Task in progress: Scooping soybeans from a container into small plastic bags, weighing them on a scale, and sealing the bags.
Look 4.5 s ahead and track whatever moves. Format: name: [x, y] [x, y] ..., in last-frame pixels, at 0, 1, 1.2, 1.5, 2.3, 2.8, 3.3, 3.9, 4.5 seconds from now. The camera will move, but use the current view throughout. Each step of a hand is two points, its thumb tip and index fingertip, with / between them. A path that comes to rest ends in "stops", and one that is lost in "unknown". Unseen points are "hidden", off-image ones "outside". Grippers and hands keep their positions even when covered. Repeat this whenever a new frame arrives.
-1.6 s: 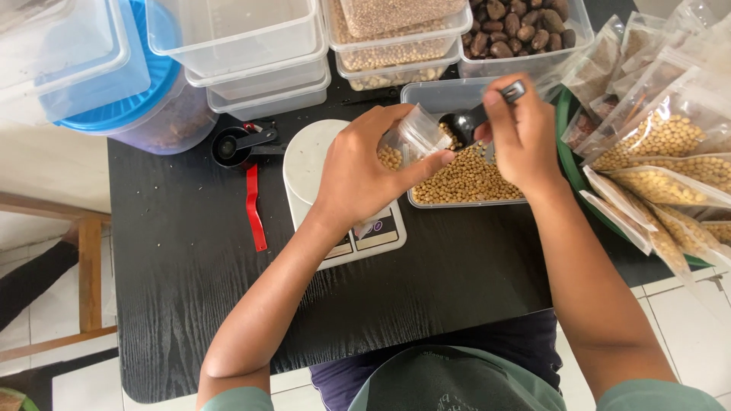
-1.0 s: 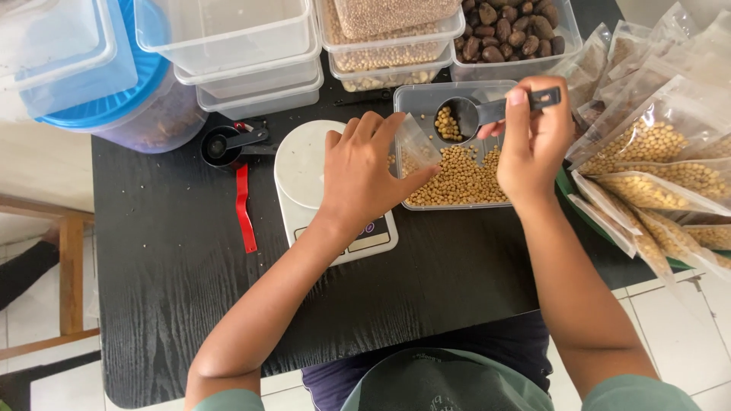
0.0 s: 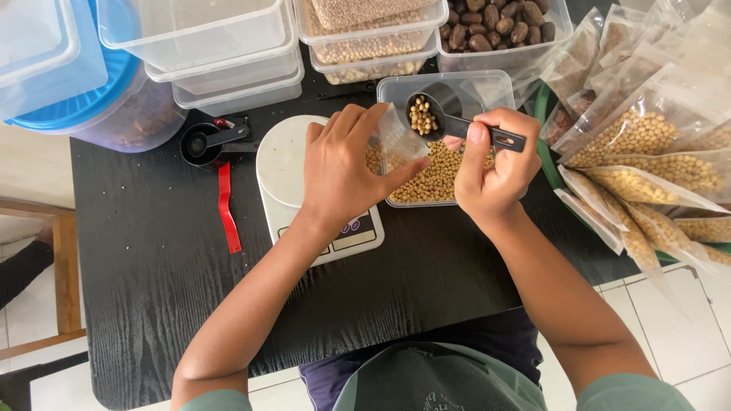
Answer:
small clear plastic bag of soybeans: [393, 146] [386, 144] [386, 145] [369, 140] [333, 166] [359, 150] [335, 145] [303, 176] [274, 159]
large black measuring scoop: [452, 122] [435, 132] [445, 124] [446, 126] hidden hidden hidden hidden [439, 129]
left hand: [422, 164]/[388, 110] [420, 161]/[381, 102] [418, 161]/[382, 103] [393, 170]/[382, 100] [313, 123]/[331, 127] [364, 128]/[351, 137] [332, 120]/[330, 121] [294, 165]/[306, 165] [290, 208]/[273, 169]
right hand: [481, 128]/[478, 121] [460, 153]/[463, 142] [471, 144]/[471, 128] [462, 102]/[463, 107] [375, 120]/[369, 84] [385, 130]/[385, 118] [349, 120]/[361, 108] [326, 143]/[342, 156] [323, 198]/[296, 176]

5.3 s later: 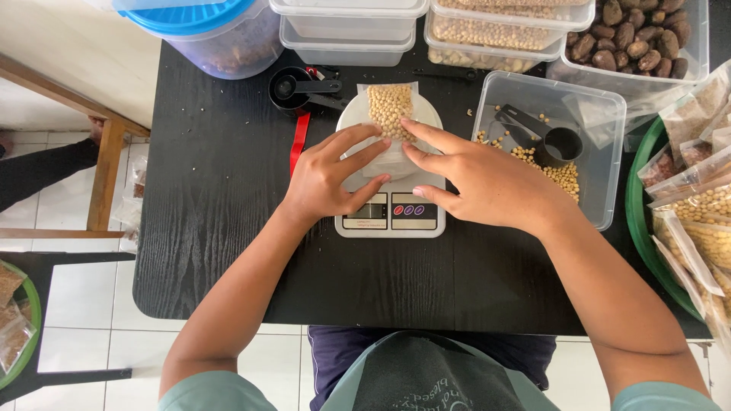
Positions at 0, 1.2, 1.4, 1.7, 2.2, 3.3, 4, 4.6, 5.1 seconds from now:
left hand: [389, 172]/[388, 143] [368, 145]/[369, 137] [366, 145]/[369, 138] [366, 144]/[368, 139] [368, 144]/[369, 135] [369, 147]/[369, 131] [361, 143]/[365, 131] stops
right hand: [421, 193]/[404, 151] [430, 182]/[419, 155] [430, 182]/[420, 153] [430, 180]/[421, 153] [429, 178]/[419, 148] [424, 182]/[412, 152] [410, 180]/[408, 157] [408, 193]/[397, 165] [406, 189]/[389, 165]

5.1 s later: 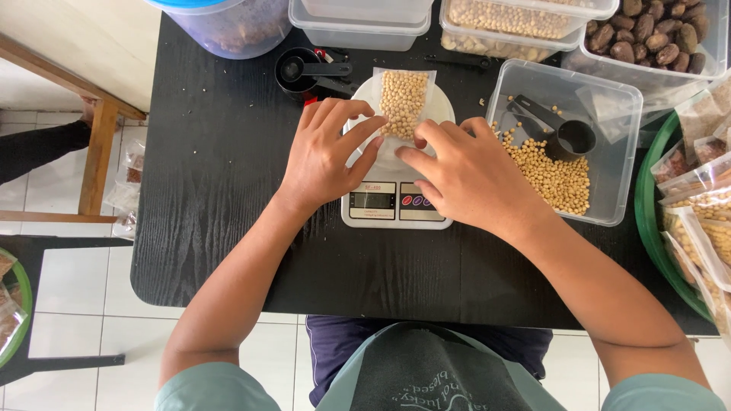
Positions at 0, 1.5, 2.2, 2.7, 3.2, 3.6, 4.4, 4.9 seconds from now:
small clear plastic bag of soybeans: [402, 116] [522, 163] [534, 148] [513, 124] [502, 116] [522, 84] [532, 85] [491, 107]
left hand: [380, 133]/[383, 122] [518, 185]/[583, 86] [577, 159]/[603, 56] [548, 152]/[581, 44] [540, 130]/[569, 54] [542, 95]/[560, 50] [549, 95]/[547, 83] [539, 74]/[517, 94]
right hand: [420, 179]/[405, 153] [604, 88]/[596, 94] [645, 86]/[628, 64] [582, 87]/[592, 87] [578, 69]/[582, 84] [583, 61]/[581, 65] [546, 70]/[563, 72] [560, 60]/[542, 62]

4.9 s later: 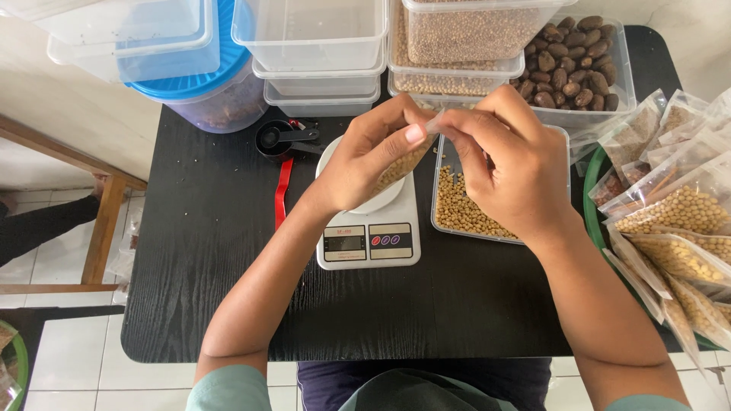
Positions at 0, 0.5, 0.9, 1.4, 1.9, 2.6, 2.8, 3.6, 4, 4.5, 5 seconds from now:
small clear plastic bag of soybeans: [409, 156] [417, 143] [398, 151] [352, 133] [361, 150] [430, 208] [434, 204] [433, 201] [431, 193] [438, 190] [434, 188]
small black measuring spoon: hidden hidden hidden [401, 129] [430, 143] [474, 165] [476, 170] [485, 180] [505, 165] [496, 166] [493, 166]
left hand: [422, 131]/[418, 146] [425, 135]/[422, 133] [421, 173]/[439, 120] [383, 155]/[364, 104] [388, 173]/[371, 120] [459, 232]/[446, 182] [458, 230]/[447, 179] [458, 226]/[445, 174] [454, 217]/[440, 164] [463, 210]/[443, 157] [457, 215]/[438, 160]
right hand: [452, 118]/[436, 121] [458, 141]/[451, 150] [445, 147]/[443, 154] [405, 130]/[396, 132] [414, 125]/[412, 135] [478, 164]/[478, 153] [482, 173]/[474, 164] [493, 172]/[481, 177] [519, 156]/[509, 154] [513, 162]/[504, 159] [518, 152]/[502, 157]

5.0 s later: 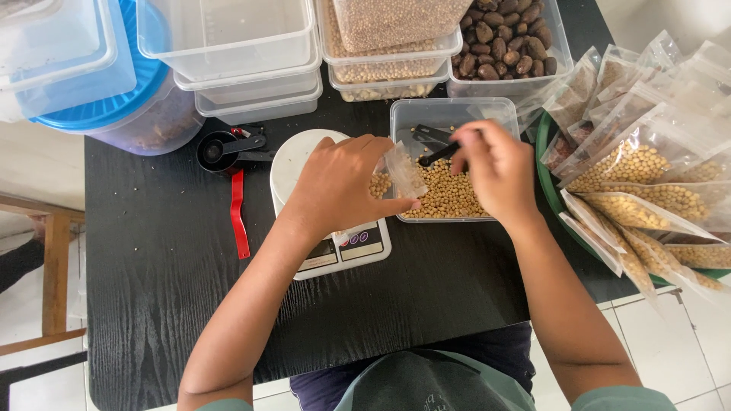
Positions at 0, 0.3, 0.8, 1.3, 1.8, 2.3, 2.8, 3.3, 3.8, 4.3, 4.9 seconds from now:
small clear plastic bag of soybeans: [389, 183] [389, 186] [391, 190] [395, 190] [394, 190] [397, 196] [398, 194] [386, 187] [343, 161] [353, 194] [365, 160]
small black measuring spoon: [443, 152] [435, 174] [452, 168] [457, 154] [453, 156] [443, 178] [467, 153] [445, 163] [423, 189] stops
left hand: [416, 207]/[390, 153] [416, 211]/[390, 157] [416, 212]/[392, 157] [421, 213]/[397, 158] [420, 213]/[397, 154] [419, 227]/[406, 165] [424, 224]/[403, 161] [401, 222]/[399, 154] [335, 176]/[367, 123] [341, 193]/[357, 164] [346, 140]/[354, 128]
right hand: [465, 135]/[451, 141] [438, 157]/[434, 165] [459, 140]/[448, 154] [474, 136]/[456, 144] [491, 145]/[466, 148] [440, 160]/[434, 174] [484, 126]/[469, 138] [481, 147]/[462, 148] [456, 132]/[467, 124] [376, 175]/[376, 158] [389, 129]/[400, 136]

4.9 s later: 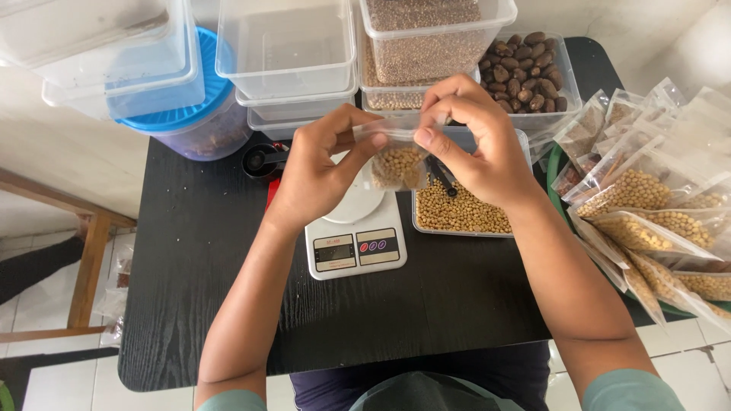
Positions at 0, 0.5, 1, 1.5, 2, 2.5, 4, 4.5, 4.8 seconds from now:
small clear plastic bag of soybeans: [395, 159] [397, 181] [392, 184] [348, 180] [345, 177] [339, 180] stops
left hand: [383, 138]/[388, 131] [398, 163]/[392, 168] [380, 163]/[369, 167] [343, 209]/[336, 202] [344, 215]/[337, 210] [358, 228]/[331, 212] [340, 200]/[335, 199] [339, 200]/[333, 200] [337, 200]/[329, 199]
right hand: [417, 132]/[425, 140] [402, 156]/[411, 158] [392, 168]/[422, 164] [360, 220]/[363, 201] [366, 221]/[356, 207] [368, 227]/[357, 202] [370, 208]/[372, 196] [370, 209]/[371, 195] [372, 227]/[352, 184]

